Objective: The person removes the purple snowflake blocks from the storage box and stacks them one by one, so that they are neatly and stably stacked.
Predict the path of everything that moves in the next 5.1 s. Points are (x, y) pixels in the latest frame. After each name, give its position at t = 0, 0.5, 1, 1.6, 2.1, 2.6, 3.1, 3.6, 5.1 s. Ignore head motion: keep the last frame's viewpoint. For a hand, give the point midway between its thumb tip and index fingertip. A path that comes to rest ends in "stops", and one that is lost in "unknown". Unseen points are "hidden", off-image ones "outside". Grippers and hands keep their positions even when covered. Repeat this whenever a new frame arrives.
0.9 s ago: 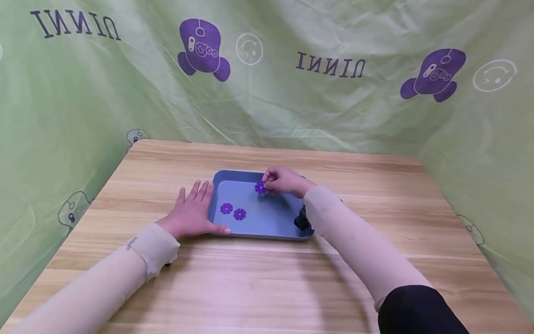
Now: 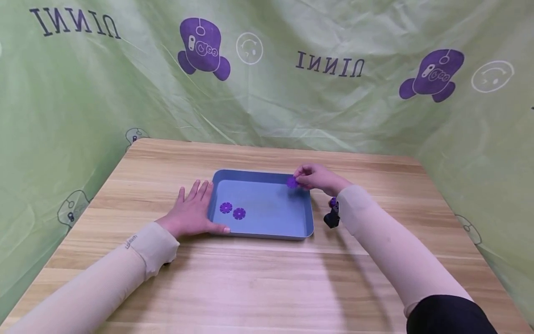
purple snowflake block: (292, 183) (312, 184) (330, 189) (339, 192) (339, 199) stops
right hand: (295, 181) (316, 182) (335, 187) (344, 191) (344, 197) stops

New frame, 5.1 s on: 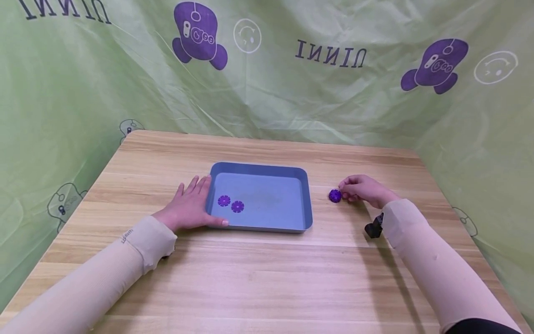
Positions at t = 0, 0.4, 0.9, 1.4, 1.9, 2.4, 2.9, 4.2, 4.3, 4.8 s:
purple snowflake block: (238, 207) (238, 207) (238, 207) (238, 207) (238, 207) (237, 207) (241, 204) (274, 192) (278, 190) (303, 180)
right hand: (341, 189) (337, 174) (297, 172) (261, 180) (243, 195) (238, 204) (242, 204) (278, 189) (282, 187) (307, 179)

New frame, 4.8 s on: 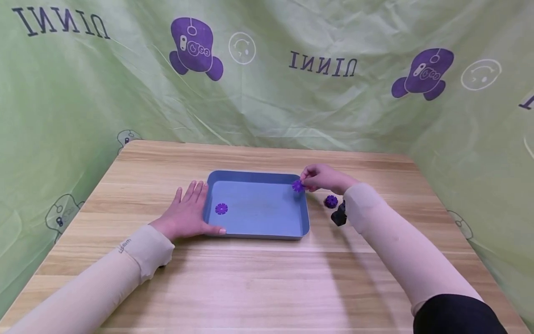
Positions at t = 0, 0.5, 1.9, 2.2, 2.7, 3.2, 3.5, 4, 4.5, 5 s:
purple snowflake block: (299, 186) (316, 186) (333, 198) stops
right hand: (303, 185) (322, 185) (340, 196) (339, 197) (338, 197) (337, 196) (338, 196) (339, 193) (328, 178) (296, 170)

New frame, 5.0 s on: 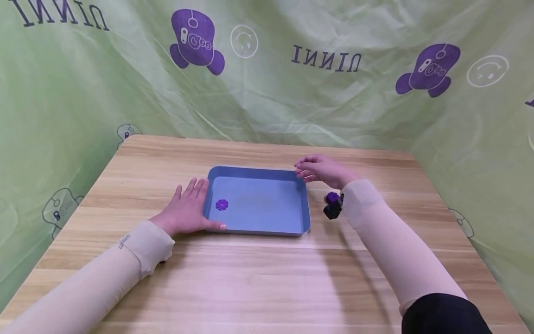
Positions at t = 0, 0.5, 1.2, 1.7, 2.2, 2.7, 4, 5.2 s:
purple snowflake block: (222, 205) (222, 205) (222, 205) (222, 205) (221, 205) (224, 205) (248, 190) (298, 178)
right hand: (298, 167) (264, 170) (232, 186) (224, 201) (223, 206) (224, 207) (250, 188) (302, 175)

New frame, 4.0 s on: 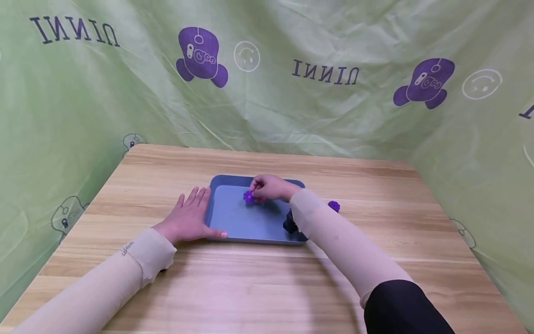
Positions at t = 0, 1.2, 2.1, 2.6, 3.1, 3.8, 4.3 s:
purple snowflake block: (249, 197) (298, 185) (324, 194) (335, 199) (335, 202) stops
right hand: (252, 195) (302, 183) (328, 192) (338, 198) stops

